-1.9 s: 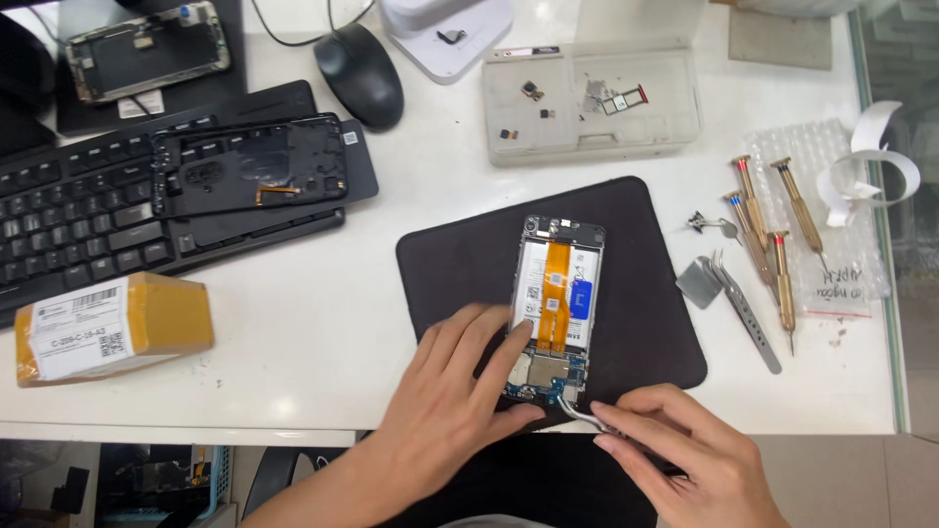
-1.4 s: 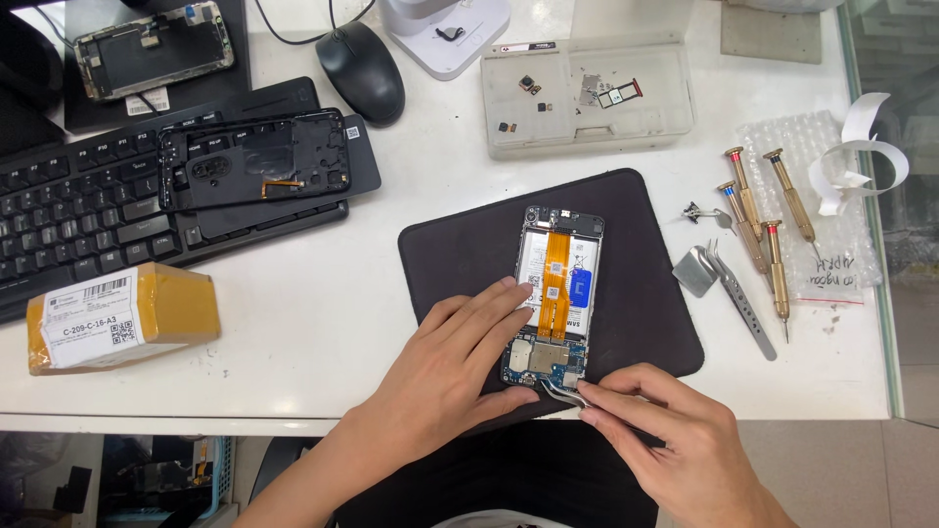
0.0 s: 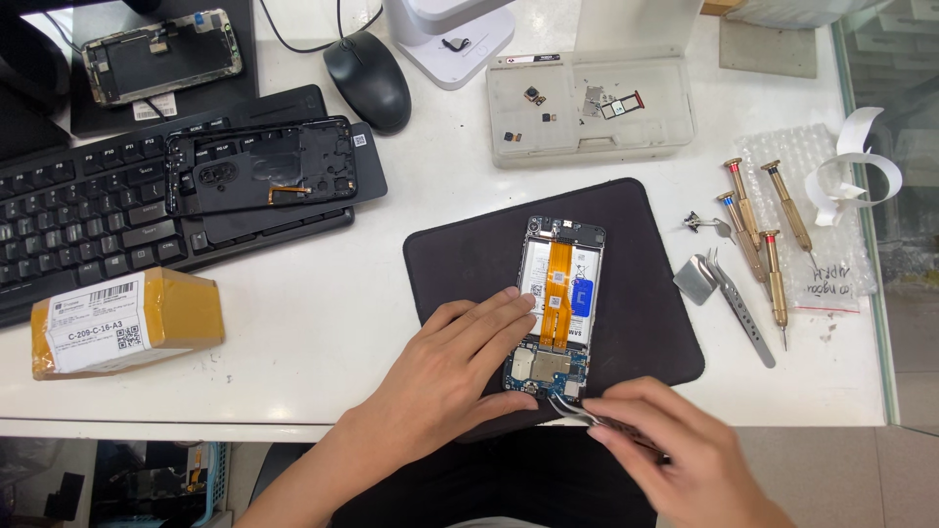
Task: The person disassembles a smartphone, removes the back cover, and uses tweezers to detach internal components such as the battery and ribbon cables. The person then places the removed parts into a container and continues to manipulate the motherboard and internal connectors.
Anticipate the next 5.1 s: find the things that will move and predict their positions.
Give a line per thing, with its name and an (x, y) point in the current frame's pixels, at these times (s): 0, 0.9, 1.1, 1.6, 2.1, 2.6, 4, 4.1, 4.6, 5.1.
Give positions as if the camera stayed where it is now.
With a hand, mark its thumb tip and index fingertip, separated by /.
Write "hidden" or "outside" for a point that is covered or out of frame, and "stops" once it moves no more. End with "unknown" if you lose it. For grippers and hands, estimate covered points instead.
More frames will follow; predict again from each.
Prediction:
opened smartphone with battery and orange ribbon cable: (556, 311) (550, 354) (546, 351) (543, 348) (539, 348) (542, 350) stops
curved metal tweezers: (610, 424) (587, 327) (583, 320) (580, 321) (577, 316) (574, 311) (551, 301) (542, 298) (554, 298) (557, 296)
left hand: (533, 411)/(530, 321) (495, 414)/(488, 282) (495, 414)/(486, 284) (498, 414)/(485, 286) (495, 416)/(482, 288) (495, 416)/(486, 293) (492, 413)/(487, 298) (492, 412)/(489, 299) (493, 411)/(493, 308) (492, 413)/(497, 313)
right hand: (598, 440)/(589, 404) (580, 353)/(563, 316) (575, 353)/(557, 310) (579, 348)/(552, 313) (579, 359)/(552, 319) (581, 347)/(545, 305) (583, 338)/(546, 302) (584, 333)/(539, 302) (586, 326)/(536, 304) (589, 336)/(535, 303)

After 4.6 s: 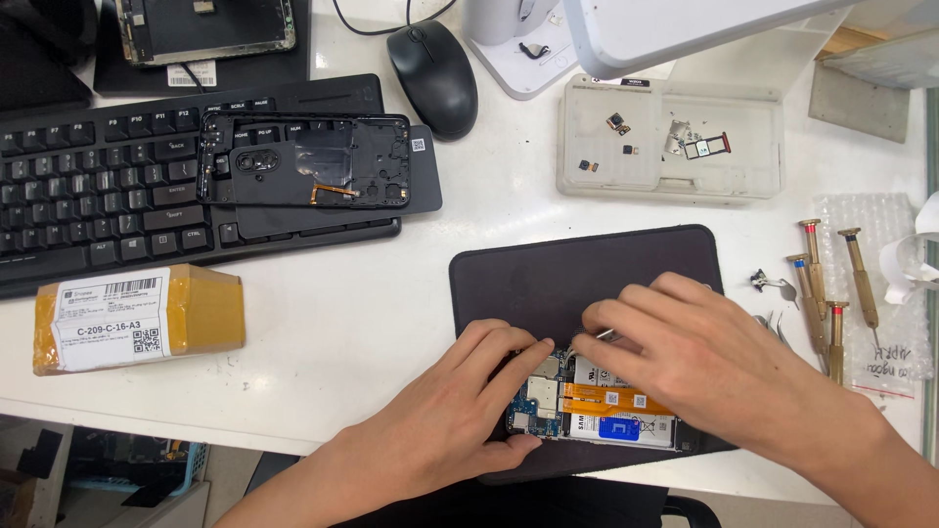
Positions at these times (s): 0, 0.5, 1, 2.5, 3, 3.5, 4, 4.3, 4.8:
curved metal tweezers: (606, 337) (610, 337) (602, 341) (585, 342) (602, 339) (606, 335) (607, 335) (602, 338) (601, 341)

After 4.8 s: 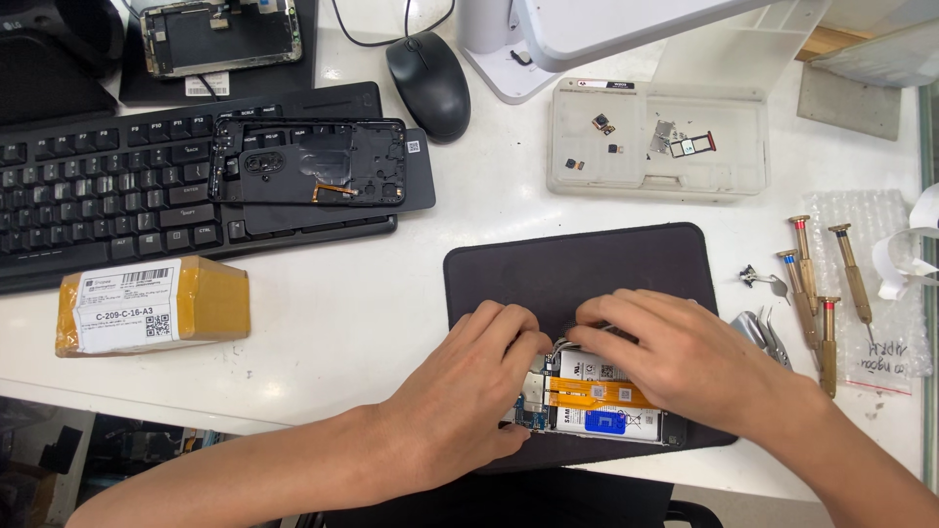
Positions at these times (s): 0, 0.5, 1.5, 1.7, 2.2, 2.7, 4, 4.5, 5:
curved metal tweezers: (590, 337) (589, 339) (626, 393) (634, 363) (589, 356) (563, 353) (560, 341) (556, 330) (595, 330)
left hand: (521, 438)/(543, 352) (515, 443)/(543, 352) (524, 449)/(544, 332) (516, 451)/(522, 320) (513, 448)/(514, 327) (512, 448)/(513, 329) (514, 446)/(524, 345) (516, 443)/(517, 322) (517, 457)/(514, 314)
right hand: (610, 365)/(581, 332) (612, 360)/(580, 332) (619, 415)/(594, 385) (617, 390)/(601, 354) (589, 374)/(566, 340) (584, 377)/(558, 339) (530, 370)/(553, 354) (522, 345)/(554, 347) (558, 340)/(552, 327)

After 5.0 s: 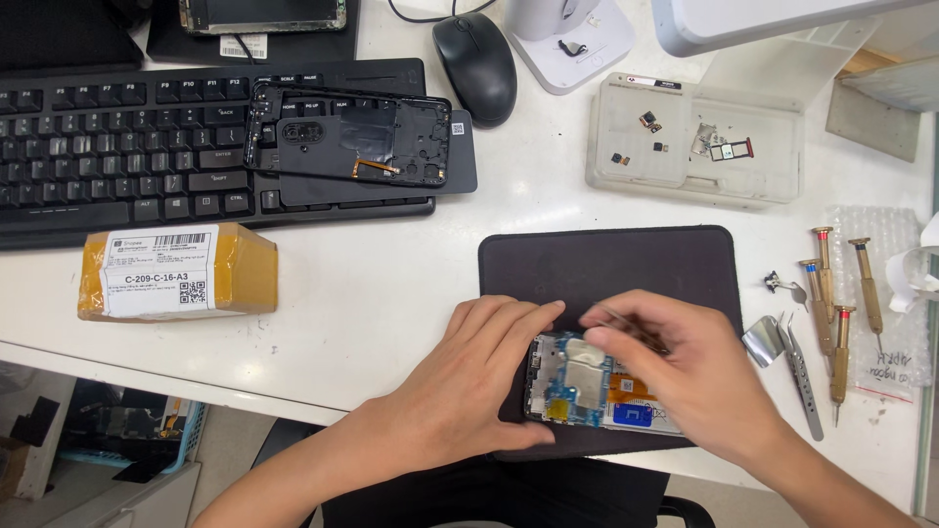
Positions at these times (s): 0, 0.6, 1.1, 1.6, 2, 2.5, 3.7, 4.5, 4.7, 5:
curved metal tweezers: (634, 329) (632, 298) (724, 321) (745, 326) (746, 340) (638, 449) (633, 409) (623, 385) stops
blue phone motherboard: (578, 378) (572, 357) (398, 201) (139, 81) (134, 102) (151, 114) stops
left hand: (551, 450)/(558, 307) (550, 412)/(595, 306) (418, 246)/(369, 136) (163, 131)/outside (139, 151)/(63, 62) (554, 446)/(574, 345) (562, 443)/(583, 340) (553, 436)/(580, 328) (554, 434)/(577, 327) unknown
right hand: (597, 336)/(588, 323) (595, 302)/(587, 294) (689, 320)/(679, 302) (723, 325)/(723, 304) (719, 338)/(722, 309) (632, 462)/(623, 422) (637, 429)/(604, 402) (602, 408)/(596, 373) stops

